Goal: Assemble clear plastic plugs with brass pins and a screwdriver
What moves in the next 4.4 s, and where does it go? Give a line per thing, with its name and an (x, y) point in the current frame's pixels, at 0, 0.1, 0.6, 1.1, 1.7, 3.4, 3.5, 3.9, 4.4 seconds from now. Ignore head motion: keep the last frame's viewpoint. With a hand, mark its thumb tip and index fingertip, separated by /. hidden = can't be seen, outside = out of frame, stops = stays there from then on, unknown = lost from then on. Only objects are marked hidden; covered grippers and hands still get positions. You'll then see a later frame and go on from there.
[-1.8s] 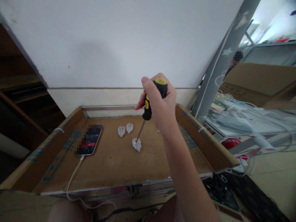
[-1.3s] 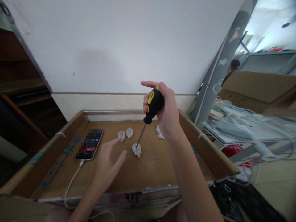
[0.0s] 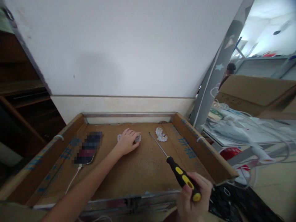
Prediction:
black and yellow screwdriver: (172, 163) (170, 169) (166, 160) (165, 163) (165, 163) hidden (178, 162) (166, 146) (148, 118)
clear plastic plug with white base: (159, 132) (159, 132) (159, 132) (158, 130) (141, 153) (138, 153) stops
left hand: (139, 142)/(141, 133) (138, 140)/(139, 132) (136, 141)/(137, 133) (137, 141)/(136, 132) (131, 138)/(134, 129) (140, 163)/(140, 148) stops
right hand: (184, 183)/(187, 176) (175, 185)/(183, 181) (164, 155)/(165, 146) (159, 129)/(158, 127) (145, 147)/(142, 148) unknown

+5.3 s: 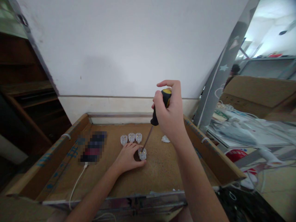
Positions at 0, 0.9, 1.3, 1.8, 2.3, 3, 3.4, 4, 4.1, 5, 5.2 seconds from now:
black and yellow screwdriver: (155, 121) (158, 122) (155, 124) (162, 128) (156, 126) (159, 132) (153, 122) (155, 121) (157, 128) (154, 122) (152, 122)
left hand: (144, 162)/(143, 149) (144, 161)/(143, 148) (145, 160)/(143, 148) (144, 158)/(144, 148) (144, 157)/(143, 149) (144, 158)/(143, 148) (144, 158)/(143, 149) (144, 154)/(143, 149) stops
right hand: (157, 92)/(157, 89) (154, 89)/(160, 98) (156, 82)/(156, 102) (162, 84)/(167, 100) (150, 82)/(154, 94) (156, 84)/(152, 97) (153, 88)/(155, 80) (159, 89)/(156, 79) (153, 88)/(154, 88) (150, 90)/(158, 92) (148, 88)/(159, 88)

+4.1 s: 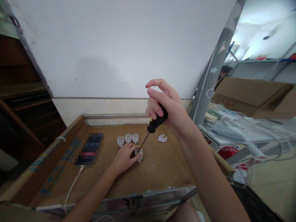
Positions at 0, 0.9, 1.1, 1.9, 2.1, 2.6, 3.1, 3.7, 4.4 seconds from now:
black and yellow screwdriver: (152, 128) (149, 123) (148, 122) (147, 120) (151, 121) (146, 124) (147, 121) (148, 122) (145, 124)
right hand: (147, 90)/(148, 90) (145, 92)/(152, 94) (142, 90)/(153, 90) (146, 83)/(150, 98) (156, 88)/(153, 84) (145, 94)/(142, 88) (137, 90)/(145, 98) (146, 91)/(148, 92) (139, 97)/(137, 96)

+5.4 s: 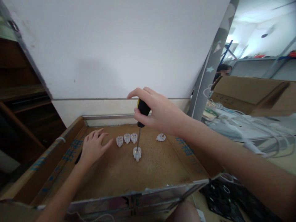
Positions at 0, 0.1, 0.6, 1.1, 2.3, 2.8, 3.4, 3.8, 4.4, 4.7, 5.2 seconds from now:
black and yellow screwdriver: (141, 123) (141, 125) (142, 123) (140, 124) (143, 121) (144, 122) (147, 117) (153, 111) (167, 161) (172, 153) (172, 153)
left hand: (112, 141)/(108, 135) (106, 143)/(101, 139) (101, 145)/(96, 144) (145, 152)/(143, 142) (142, 154)/(141, 147) (142, 154)/(141, 147) (141, 152)/(140, 143) (134, 144)/(134, 139) (131, 148)/(132, 143) (129, 148)/(131, 143) (135, 161)/(136, 143)
right hand: (137, 110)/(128, 100) (136, 111)/(124, 97) (138, 116)/(128, 93) (132, 106)/(132, 101) (142, 110)/(138, 101) (145, 112)/(138, 102) (149, 106)/(143, 93) (157, 97)/(153, 83) (175, 172)/(177, 173) (156, 160)/(155, 150) (137, 155)/(137, 148)

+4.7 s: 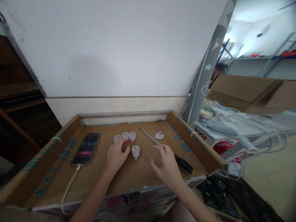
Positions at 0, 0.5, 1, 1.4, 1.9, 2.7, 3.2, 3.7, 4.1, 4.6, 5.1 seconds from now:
clear plastic plug cover: hidden (136, 148) (136, 151) (137, 141) (139, 142) (141, 141) (141, 141) stops
left hand: (127, 147)/(129, 141) (133, 159)/(134, 141) (136, 162)/(136, 142) (137, 144)/(137, 139) (137, 145)/(138, 144) (134, 142)/(136, 140) (133, 140)/(135, 138) (134, 142)/(137, 140) (135, 142)/(138, 141) stops
right hand: (154, 158)/(153, 148) (135, 153)/(135, 146) (138, 148)/(138, 144) (139, 140)/(140, 136) (139, 141)/(141, 141) (143, 138)/(144, 134) (142, 139)/(142, 136) (142, 138)/(142, 137) stops

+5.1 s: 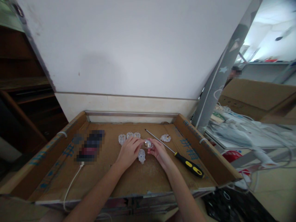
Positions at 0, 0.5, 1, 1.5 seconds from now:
clear plastic plug cover: (148, 144) (152, 140) (153, 138) (151, 139)
left hand: (141, 144)/(145, 142) (139, 142)/(143, 136) (145, 145)/(146, 144) (141, 136)/(143, 132)
right hand: (149, 139)/(147, 140) (155, 138)/(154, 135) (157, 137)/(155, 134) (153, 138)/(152, 135)

